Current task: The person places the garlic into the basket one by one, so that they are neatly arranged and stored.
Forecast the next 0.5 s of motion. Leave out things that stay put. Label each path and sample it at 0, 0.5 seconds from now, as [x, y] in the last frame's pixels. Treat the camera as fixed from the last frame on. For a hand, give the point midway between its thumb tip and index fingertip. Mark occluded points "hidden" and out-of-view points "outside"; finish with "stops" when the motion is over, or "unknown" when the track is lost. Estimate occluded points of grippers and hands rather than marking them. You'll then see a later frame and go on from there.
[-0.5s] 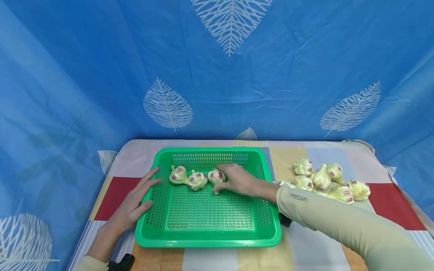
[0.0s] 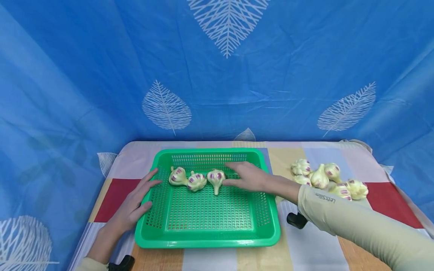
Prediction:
right hand: [225, 173] [247, 178]

